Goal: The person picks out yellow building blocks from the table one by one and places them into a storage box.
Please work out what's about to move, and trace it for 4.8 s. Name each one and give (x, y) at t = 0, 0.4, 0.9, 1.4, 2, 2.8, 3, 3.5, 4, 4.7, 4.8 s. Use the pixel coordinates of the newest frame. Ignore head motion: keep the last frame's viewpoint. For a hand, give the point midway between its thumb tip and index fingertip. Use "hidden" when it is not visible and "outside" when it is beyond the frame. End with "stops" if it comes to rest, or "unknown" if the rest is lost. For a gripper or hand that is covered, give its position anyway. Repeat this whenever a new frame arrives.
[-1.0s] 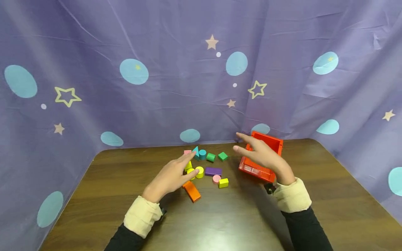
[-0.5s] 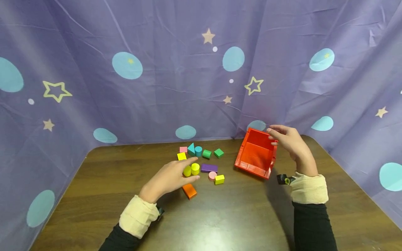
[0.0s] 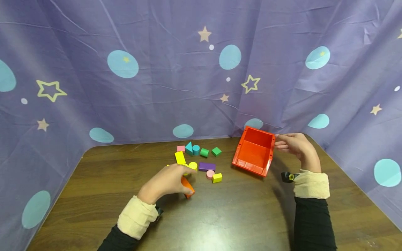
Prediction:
yellow cylinder block: (193, 167) (193, 167) (193, 167) (193, 167) (193, 167) (194, 167) (193, 167) (194, 167) (194, 167) (195, 160) (196, 159)
left hand: (190, 184) (187, 190) (185, 191) (187, 187) (194, 170) (194, 169) (194, 169) (193, 170) (193, 169) (195, 162) (196, 160)
right hand: (271, 137) (268, 144) (264, 148) (264, 149) (265, 148) (265, 148) (265, 148) (263, 147) (262, 148) stops

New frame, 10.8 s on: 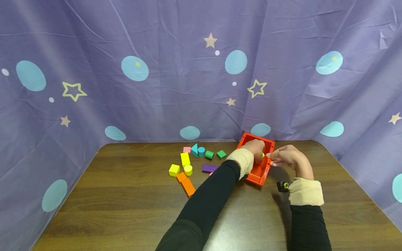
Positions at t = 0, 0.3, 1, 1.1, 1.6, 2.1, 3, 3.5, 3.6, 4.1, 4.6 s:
left hand: (255, 159) (254, 155) (257, 141) (255, 141) (245, 149) (231, 163) (220, 175) (214, 178) stops

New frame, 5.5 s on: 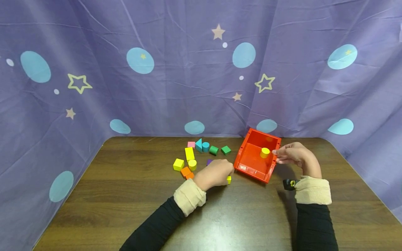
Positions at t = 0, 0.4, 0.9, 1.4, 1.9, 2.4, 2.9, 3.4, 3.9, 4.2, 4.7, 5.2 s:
small yellow rectangular block: (229, 179) (229, 179) (229, 179) (228, 179) (227, 175) (229, 173) (231, 165) (248, 152) (265, 142) (267, 140) (265, 139) (262, 141)
left hand: (220, 177) (220, 177) (220, 177) (220, 177) (220, 175) (220, 173) (225, 166) (245, 154) (261, 143) (264, 141) (258, 138) (256, 140)

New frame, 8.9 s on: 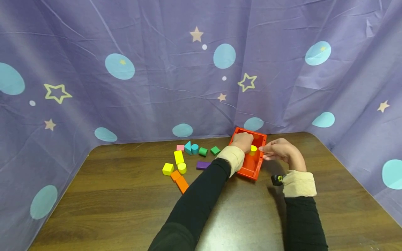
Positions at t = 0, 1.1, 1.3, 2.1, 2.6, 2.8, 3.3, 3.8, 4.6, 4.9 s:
left hand: (245, 146) (245, 142) (245, 142) (246, 141) (245, 140) (245, 139) (239, 134) (225, 130) (188, 143) (185, 152)

